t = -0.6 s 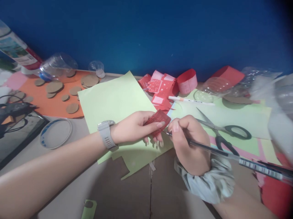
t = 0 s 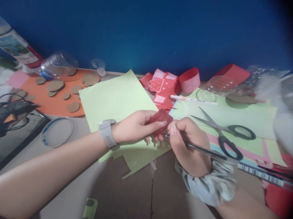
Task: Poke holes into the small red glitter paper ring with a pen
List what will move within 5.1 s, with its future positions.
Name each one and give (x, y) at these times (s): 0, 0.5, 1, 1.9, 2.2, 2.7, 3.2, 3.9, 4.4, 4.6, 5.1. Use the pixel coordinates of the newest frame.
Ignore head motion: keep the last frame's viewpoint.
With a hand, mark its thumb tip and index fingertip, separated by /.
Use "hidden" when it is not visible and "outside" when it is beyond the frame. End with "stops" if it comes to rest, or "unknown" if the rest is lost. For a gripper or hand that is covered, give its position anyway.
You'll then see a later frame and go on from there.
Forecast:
small red glitter paper ring: (161, 119) (160, 116) (162, 119) (162, 119) (162, 119) (162, 117) (160, 106) (164, 113) (160, 108) (159, 104) (166, 111)
black ballpoint pen: (226, 158) (230, 152) (233, 154) (229, 154) (228, 154) (236, 155) (250, 165) (263, 165) (258, 161) stops
left hand: (169, 123)/(165, 130) (171, 124)/(169, 127) (170, 125)/(172, 129) (169, 127)/(170, 131) (169, 126)/(168, 132) (171, 124)/(171, 128) (165, 118)/(168, 118) (165, 129)/(166, 130) (163, 108)/(170, 114) (164, 111)/(176, 110) (167, 130)/(172, 126)
right hand: (169, 127)/(178, 137) (184, 122)/(183, 133) (181, 123)/(179, 133) (175, 123)/(175, 136) (172, 124)/(174, 135) (197, 123)/(193, 137) (194, 125)/(191, 136) (212, 120)/(197, 131) (206, 120)/(194, 131) (204, 120)/(194, 132) (203, 120)/(195, 132)

